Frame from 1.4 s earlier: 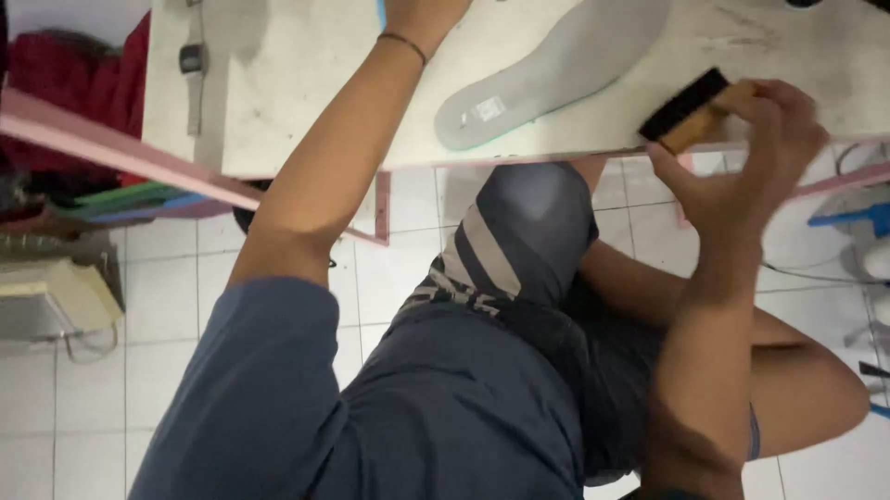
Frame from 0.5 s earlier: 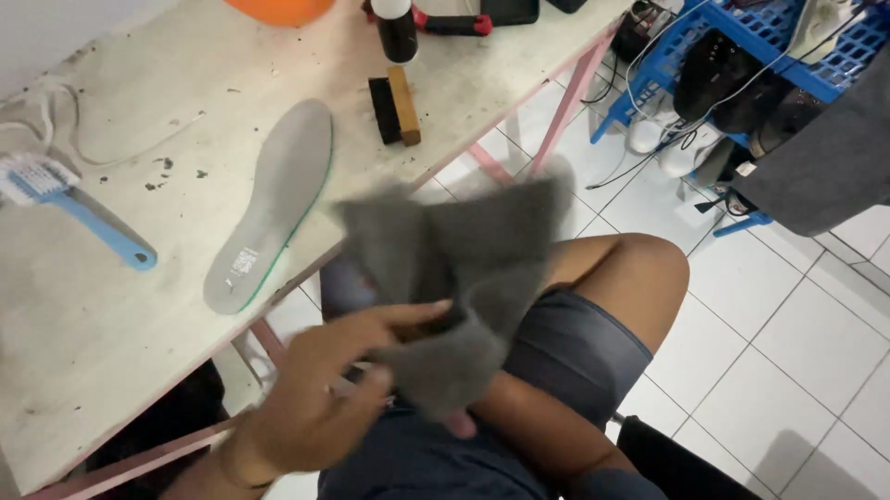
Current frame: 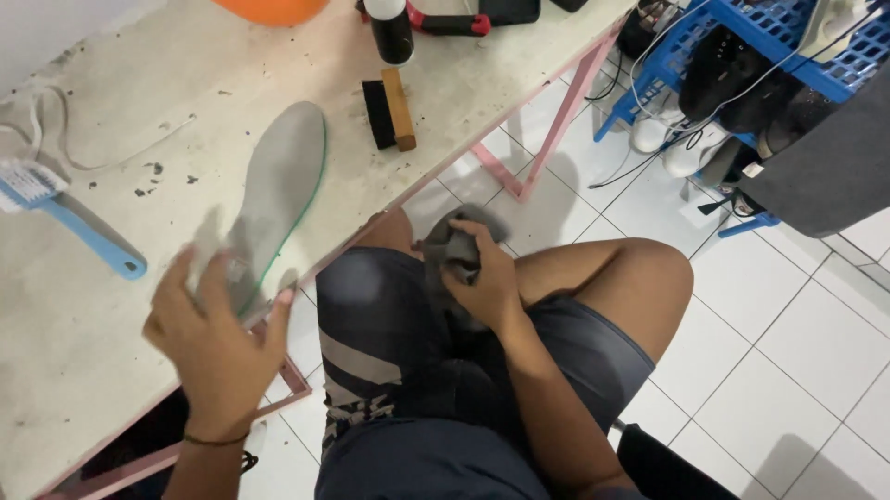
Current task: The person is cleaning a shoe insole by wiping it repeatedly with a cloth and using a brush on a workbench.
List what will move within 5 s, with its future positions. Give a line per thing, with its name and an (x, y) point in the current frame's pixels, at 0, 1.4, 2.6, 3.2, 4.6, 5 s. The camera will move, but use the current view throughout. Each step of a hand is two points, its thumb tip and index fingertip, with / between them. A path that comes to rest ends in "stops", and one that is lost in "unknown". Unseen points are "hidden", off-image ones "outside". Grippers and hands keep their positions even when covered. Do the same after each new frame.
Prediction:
dark grey cloth: (456, 257) (221, 177) (260, 176) (287, 113) (262, 115) (281, 92)
grey shoe insole: (274, 201) (285, 151) (281, 140) (290, 199) (281, 191) (291, 179)
left hand: (288, 296)/(240, 262) (274, 270)/(207, 231) (280, 253)/(205, 185) (296, 265)/(265, 161) (284, 248)/(270, 191) (295, 252)/(263, 205)
right hand: (445, 268)/(452, 223) (210, 238)/(204, 214) (270, 213)/(241, 188) (278, 181)/(252, 153) (269, 164)/(238, 123) (278, 145)/(247, 104)

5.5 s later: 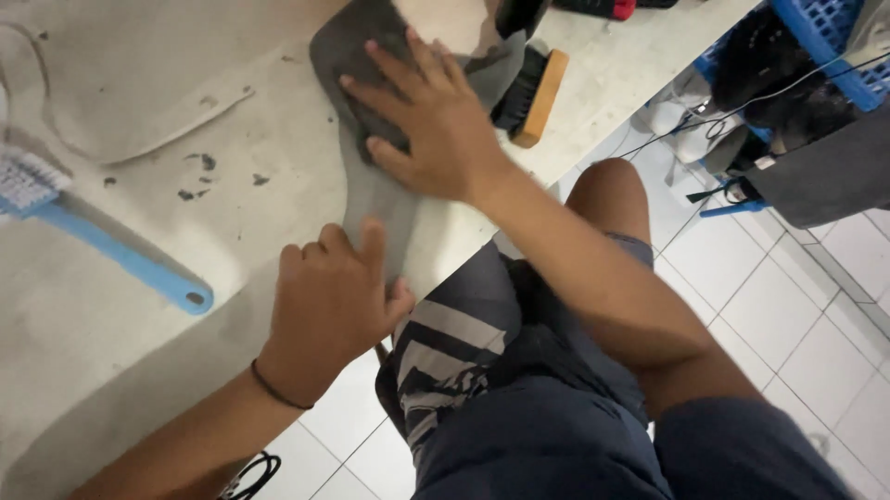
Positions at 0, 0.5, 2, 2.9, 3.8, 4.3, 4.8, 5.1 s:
dark grey cloth: (396, 76) (401, 97) (411, 94) (389, 174) (404, 168) (407, 167) (405, 190) (403, 220)
grey shoe insole: (381, 187) (375, 205) (379, 198) (378, 136) (380, 124) (372, 135) (379, 133) (373, 138)
left hand: (394, 275)/(362, 228) (396, 272)/(355, 233) (393, 281)/(354, 238) (403, 304)/(370, 246) (340, 330)/(366, 180) (338, 335)/(370, 172) (358, 323)/(406, 199) (354, 335)/(376, 176)
right hand: (370, 142)/(343, 87) (369, 180)/(343, 115) (367, 168)/(328, 120) (379, 270)/(325, 226) (404, 268)/(344, 266) (392, 298)/(333, 266) (375, 288)/(340, 266) (377, 322)/(326, 305)

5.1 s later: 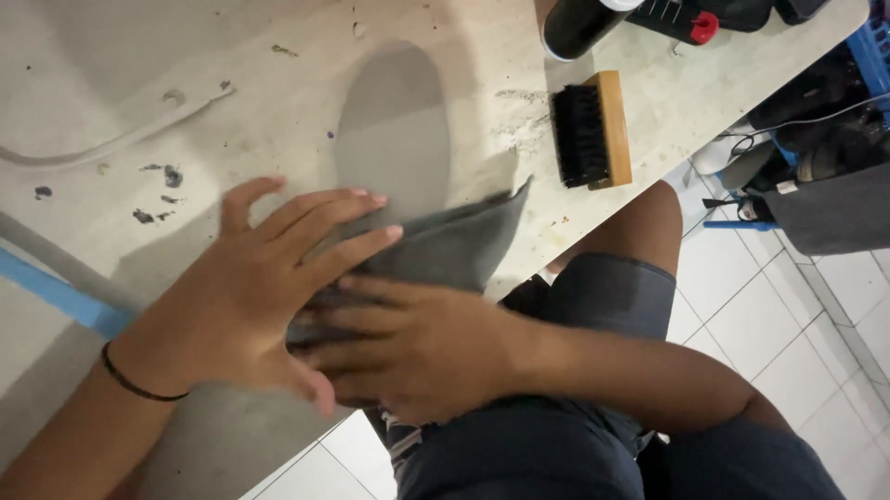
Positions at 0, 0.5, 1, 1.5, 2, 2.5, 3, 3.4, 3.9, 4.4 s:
dark grey cloth: (414, 271) (406, 292) (418, 260) (438, 235) (430, 259) (482, 274) (439, 295) (453, 236) (425, 248) (395, 264)
grey shoe insole: (389, 181) (391, 204) (396, 176) (392, 137) (403, 166) (400, 221) (405, 231) (407, 188) (399, 210) (399, 205)
left hand: (347, 423)/(389, 231) (291, 376)/(379, 206) (301, 364)/(377, 200) (361, 353)/(389, 206) (358, 356)/(393, 218) (314, 218)/(371, 175) (290, 248)/(371, 188) (303, 255)/(372, 187) (280, 247)/(358, 159) (283, 255)/(357, 160)
right hand: (375, 396)/(316, 373) (362, 407)/(303, 394) (369, 393)/(312, 363) (352, 361)/(335, 340) (373, 404)/(326, 383) (413, 378)/(362, 321) (407, 385)/(352, 347) (399, 336)/(347, 298) (397, 359)/(347, 338) (381, 391)/(316, 370)

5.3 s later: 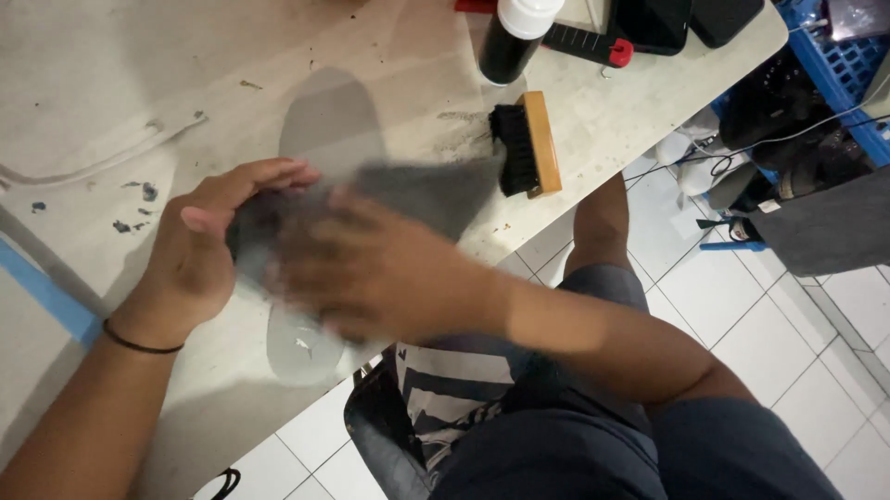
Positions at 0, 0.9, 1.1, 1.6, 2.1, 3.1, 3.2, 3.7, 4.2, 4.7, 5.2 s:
dark grey cloth: (364, 222) (400, 148) (395, 143) (381, 149) (393, 144) (382, 124) (387, 130) (450, 285) (510, 326) (491, 350) (501, 346)
grey shoe insole: (327, 174) (321, 260) (314, 267) (312, 280) (316, 273) (320, 251) (319, 251) (324, 232) (337, 221) (329, 254) (364, 269)
left hand: (186, 225)/(297, 173) (370, 339)/(292, 147) (371, 344)/(296, 148) (367, 341)/(306, 156) (374, 336)/(304, 153) (355, 324)/(295, 147) (357, 326)/(295, 143) (356, 318)/(326, 163) (358, 216)/(314, 149) (411, 341)/(294, 302) (427, 362)/(324, 314)
right hand: (321, 337)/(273, 305) (314, 229)/(269, 191) (305, 222)/(279, 195) (297, 220)/(252, 177) (296, 264)/(242, 225) (312, 201)/(273, 148) (317, 233)/(302, 202) (438, 358)/(420, 338) (488, 312)/(476, 307) (494, 353)/(465, 327) (492, 363)/(464, 330)

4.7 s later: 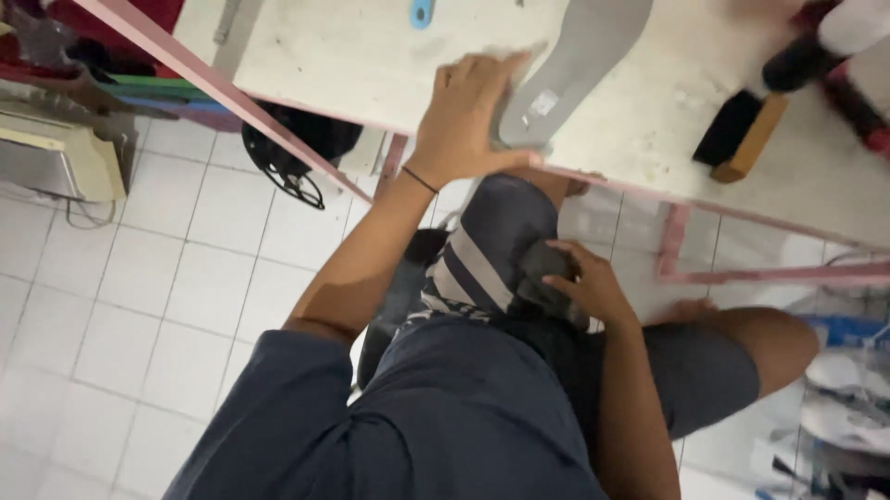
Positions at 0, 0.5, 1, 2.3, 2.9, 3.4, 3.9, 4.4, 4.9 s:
dark grey cloth: (548, 278) (558, 280) (569, 276) (552, 232) (604, 138) (636, 149) (618, 132) (645, 141) (661, 136)
grey shoe insole: (580, 49) (585, 74) (606, 67) (606, 44) (605, 44) (609, 55) (611, 28) (620, 29) (622, 28)
left hand: (546, 161)/(536, 57) (543, 175)/(541, 78) (545, 169)/(578, 108) (568, 155)/(605, 117) (583, 148)/(652, 72) (582, 148)/(651, 69) (597, 129)/(651, 65) (585, 140)/(651, 79) (585, 140)/(648, 75)
right hand: (548, 280)/(549, 248) (543, 278)/(548, 248) (555, 268)/(563, 246) (542, 237)/(549, 212) (614, 111)/(616, 109) (621, 121)/(622, 123) (605, 118)/(615, 118) (617, 90)/(625, 100) (607, 97)/(616, 99)

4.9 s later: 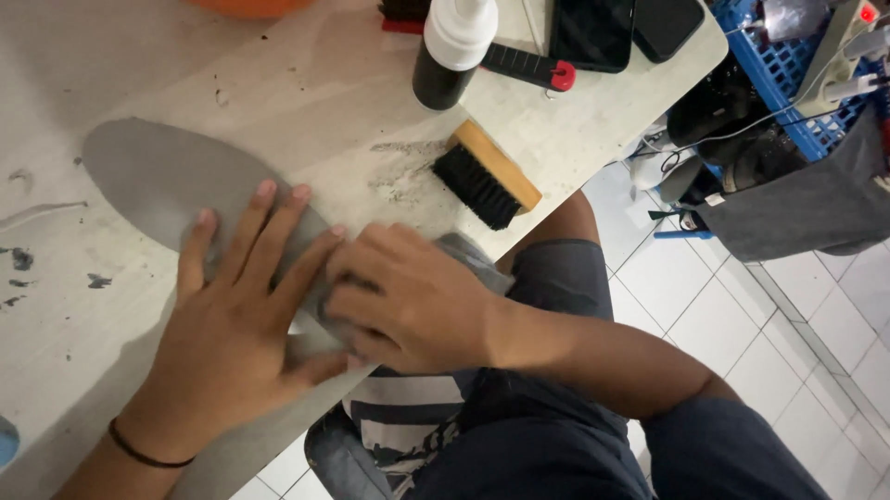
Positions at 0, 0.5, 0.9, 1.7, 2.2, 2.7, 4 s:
dark grey cloth: (424, 285) (433, 258) (429, 261) (394, 275) (371, 322) (355, 327) (334, 347)
grey shoe insole: (250, 229) (260, 238) (268, 237) (272, 240) (263, 238) (256, 241) (216, 233)
left hand: (366, 359)/(336, 233) (358, 396)/(338, 254) (359, 401)/(331, 230) (361, 407)/(314, 225) (359, 395)/(309, 220) (350, 393)/(270, 200) (210, 292)/(165, 160)
right hand: (334, 313)/(343, 300) (351, 320)/(321, 305) (347, 332)/(323, 306) (333, 316)/(320, 216) (312, 440)/(325, 256) (306, 431)/(319, 253) (310, 468)/(271, 314)

